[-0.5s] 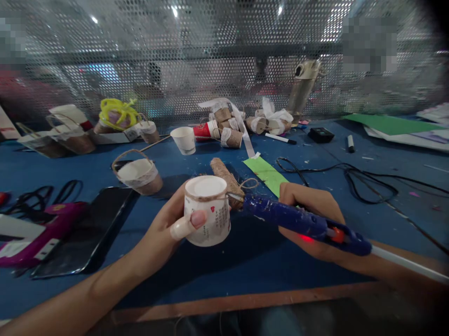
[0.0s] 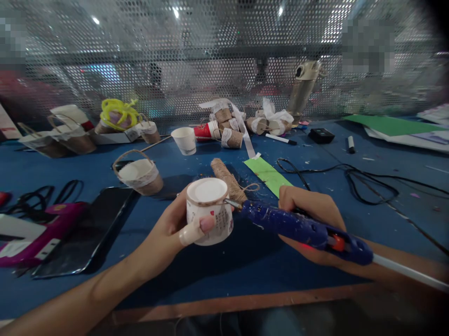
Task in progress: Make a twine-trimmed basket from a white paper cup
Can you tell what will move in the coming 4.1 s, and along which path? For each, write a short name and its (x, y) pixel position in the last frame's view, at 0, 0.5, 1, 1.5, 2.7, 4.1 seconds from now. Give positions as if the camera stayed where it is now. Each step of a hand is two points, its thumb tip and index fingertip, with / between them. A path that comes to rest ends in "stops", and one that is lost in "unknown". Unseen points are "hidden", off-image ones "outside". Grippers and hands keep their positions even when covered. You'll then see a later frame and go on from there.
white paper cup with red print: (209, 212) (207, 218) (208, 216) (222, 224) (223, 224) (227, 234)
blue hot glue gun: (298, 229) (299, 222) (304, 206) (288, 198) (289, 192) (284, 194)
left hand: (206, 216)/(214, 189) (206, 217)/(220, 194) (202, 213)/(222, 196) (225, 221)/(237, 199) (224, 221)/(235, 201) (225, 234)/(241, 210)
right hand: (279, 226)/(299, 225) (276, 223)/(298, 225) (279, 210)/(293, 214) (255, 223)/(260, 194) (256, 209)/(262, 206) (256, 215)/(265, 212)

